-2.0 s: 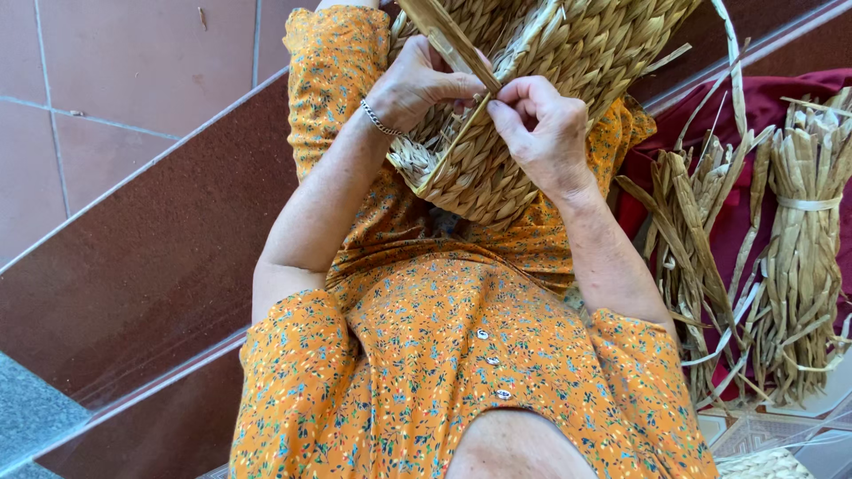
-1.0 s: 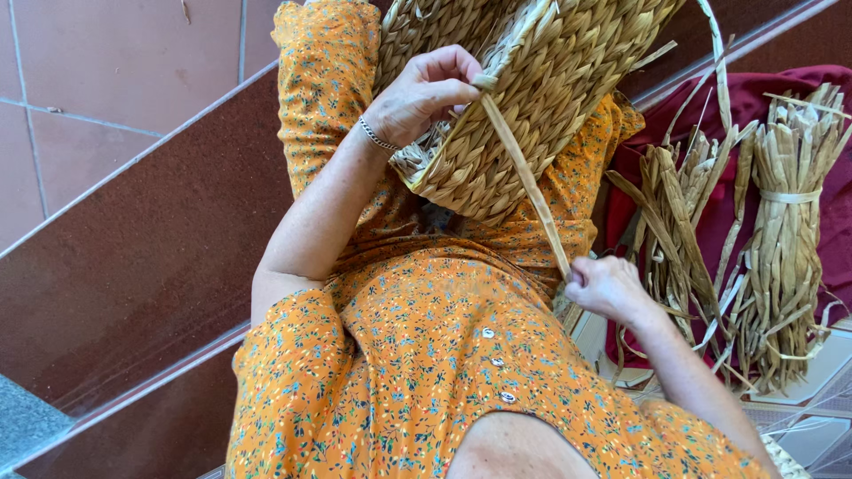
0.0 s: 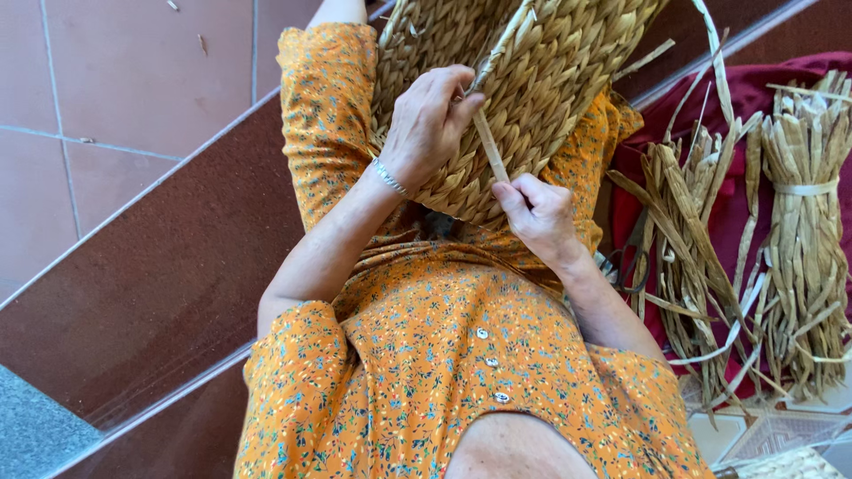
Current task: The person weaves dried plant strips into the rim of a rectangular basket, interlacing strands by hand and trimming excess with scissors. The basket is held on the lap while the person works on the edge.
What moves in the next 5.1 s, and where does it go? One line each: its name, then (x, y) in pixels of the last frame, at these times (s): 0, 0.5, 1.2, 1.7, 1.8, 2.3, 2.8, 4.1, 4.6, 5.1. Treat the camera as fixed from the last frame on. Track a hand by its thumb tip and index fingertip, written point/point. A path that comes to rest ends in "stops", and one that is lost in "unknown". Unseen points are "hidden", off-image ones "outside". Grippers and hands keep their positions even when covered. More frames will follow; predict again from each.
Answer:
rectangular woven basket: (513, 80) (503, 84) (491, 87) (493, 88) (489, 87) (493, 88) (492, 87) (503, 87) stops
flat dried plant strip: (503, 176) (424, 157) (368, 62) (377, 44) (379, 39) (422, 49) (399, 54) (512, 189) (500, 191) (443, 182)
left hand: (481, 97)/(468, 80) (443, 88)/(447, 96) (253, 17)/(249, 22) unknown
right hand: (495, 184)/(506, 197) (467, 136)/(466, 117) (475, 132)/(458, 109) (483, 128)/(462, 110) (483, 131)/(461, 110) (476, 127)/(469, 112) (462, 116)/(472, 111) (504, 179)/(509, 158) (490, 184)/(499, 194) (450, 206)/(460, 205)

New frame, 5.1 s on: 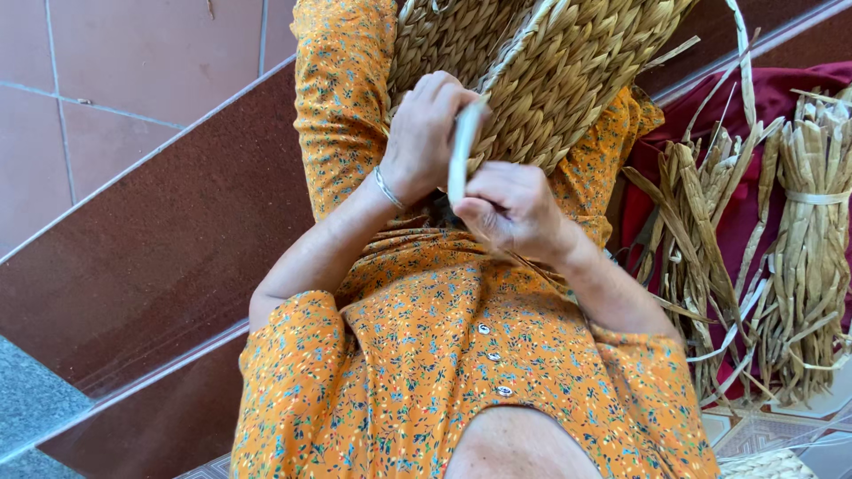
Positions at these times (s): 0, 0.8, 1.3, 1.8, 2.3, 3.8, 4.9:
flat dried plant strip: (459, 173) (389, 51) (398, 42) (409, 30) (446, 33) (521, 171) (510, 190)
left hand: (480, 119)/(467, 103) outside/(300, 4) unknown
right hand: (465, 199)/(475, 198) (484, 123)/(476, 100) (481, 121)/(479, 99) (480, 132)/(470, 112) (481, 132)/(478, 111) (529, 186)/(536, 163) (510, 188)/(509, 203)

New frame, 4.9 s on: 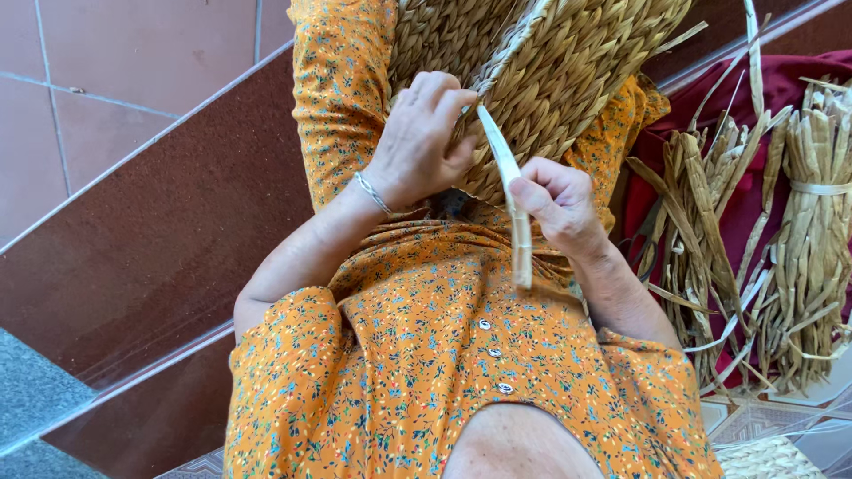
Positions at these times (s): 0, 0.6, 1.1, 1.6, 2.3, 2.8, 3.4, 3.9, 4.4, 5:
flat dried plant strip: (514, 186) (418, 54) (420, 42) (421, 31) (458, 36) (455, 33) (521, 188) (504, 183) (490, 181) (493, 184)
left hand: (472, 136)/(468, 101) (435, 53)/(441, 66) unknown
right hand: (514, 185)/(512, 200) (481, 110)/(484, 68) (482, 133)/(474, 110) (492, 131)/(474, 112) (485, 126)/(482, 112) (477, 116)/(489, 122) (568, 270)/(575, 272) (505, 177)/(509, 160) (485, 183)/(500, 189) (490, 200)/(504, 211)

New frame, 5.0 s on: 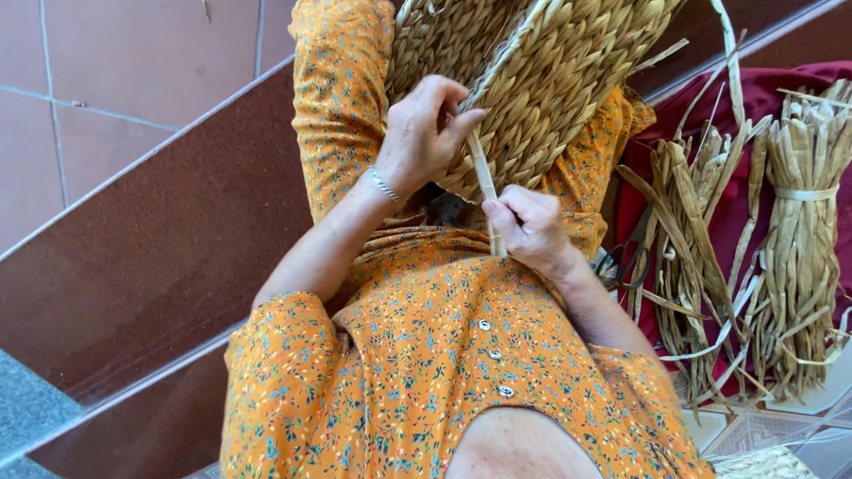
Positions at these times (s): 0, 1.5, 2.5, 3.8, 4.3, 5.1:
rectangular woven basket: (522, 67) (506, 66) stops
flat dried plant strip: (487, 189) (401, 53) (421, 72) (493, 181) (502, 190) (471, 178)
left hand: (476, 113)/(460, 103) (336, 18)/(340, 31) (445, 112)/(451, 99) (437, 124)/(457, 78) (447, 132)/(459, 103) (458, 119)/(448, 124)
right hand: (485, 204)/(498, 215) (471, 133)/(461, 118) (453, 124)/(466, 115) (534, 252)/(537, 249) (541, 253)/(544, 249) (465, 192)/(483, 206)

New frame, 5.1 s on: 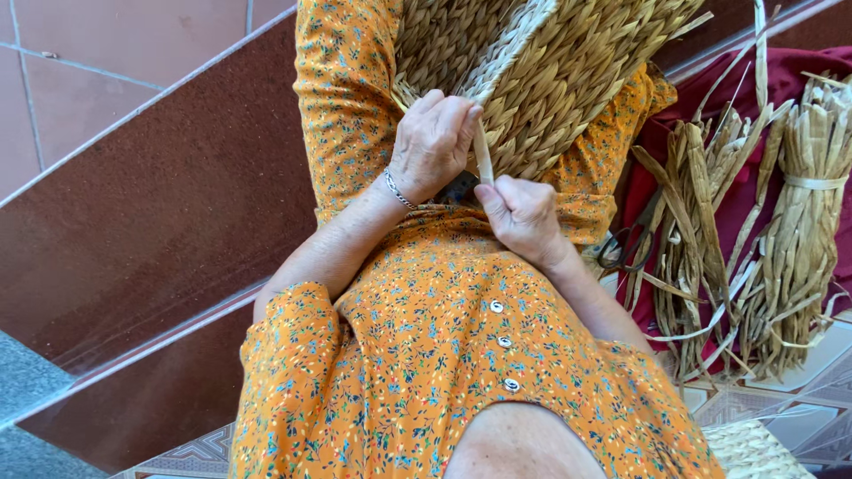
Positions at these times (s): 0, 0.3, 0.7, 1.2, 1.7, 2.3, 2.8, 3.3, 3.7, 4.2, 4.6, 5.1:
rectangular woven basket: (532, 61) (540, 59) outside outside outside outside (552, 2) (554, 3) (542, 1) stops
flat dried plant strip: (486, 173) (482, 176) (498, 196) (540, 166) (551, 135) (478, 143) outside outside outside outside outside (508, 0)
left hand: (478, 111)/(467, 115) (479, 110)/(468, 118) (481, 71)/(479, 78) (539, 40)/(535, 39) (527, 52)/(530, 18) (527, 28)/(509, 37) outside outside (490, 12)/outside (505, 49)/(502, 23) (511, 51)/(511, 28) (505, 23)/(511, 19)
right hand: (479, 187)/(496, 203) (474, 196)/(495, 212) (601, 100)/(653, 76) (634, 54)/(677, 31) (576, 95)/(574, 99) (582, 43)/(565, 36) (538, 21)/(550, 25) (535, 70)/outside (529, 63)/outside (527, 59)/(542, 58) (529, 59)/(538, 51) (537, 70)/(543, 78)

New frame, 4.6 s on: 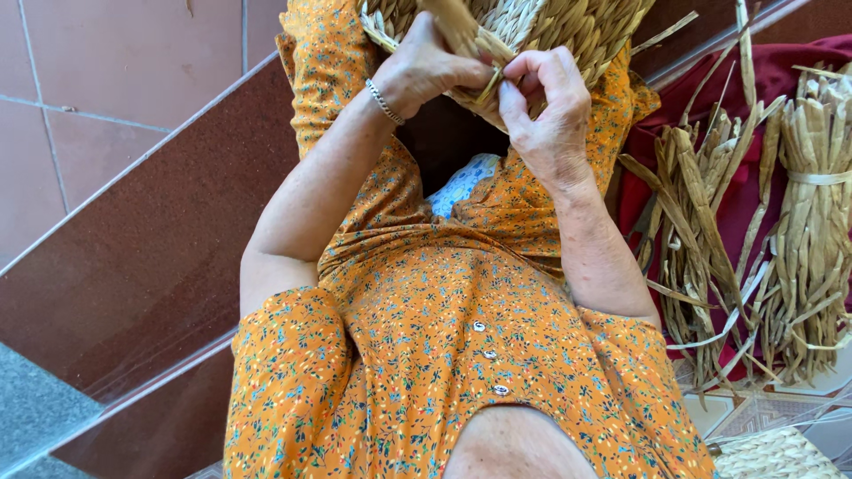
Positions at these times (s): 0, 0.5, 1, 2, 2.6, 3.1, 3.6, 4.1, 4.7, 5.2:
flat dried plant strip: (455, 21) (479, 30) (524, 148) (505, 172) (426, 136) (431, 36) (446, 26) (459, 40) (461, 45) (500, 63)
left hand: (490, 74)/(489, 52) (480, 50)/(487, 44) (488, 68)/(492, 50) (494, 84)/(481, 92) (486, 82)/(480, 73) outside/(380, 5) outside (477, 79)/(481, 47) (482, 83)/(489, 54) (481, 85)/(495, 37)
right hand: (506, 82)/(513, 75) (515, 91)/(522, 98) (554, 235)/(556, 232) (497, 168)/(506, 187) (476, 176)/(479, 185) (489, 110)/(504, 72) (494, 108)/(496, 88) (491, 111)/(498, 92) (497, 91)/(504, 95) (550, 119)/(549, 126)

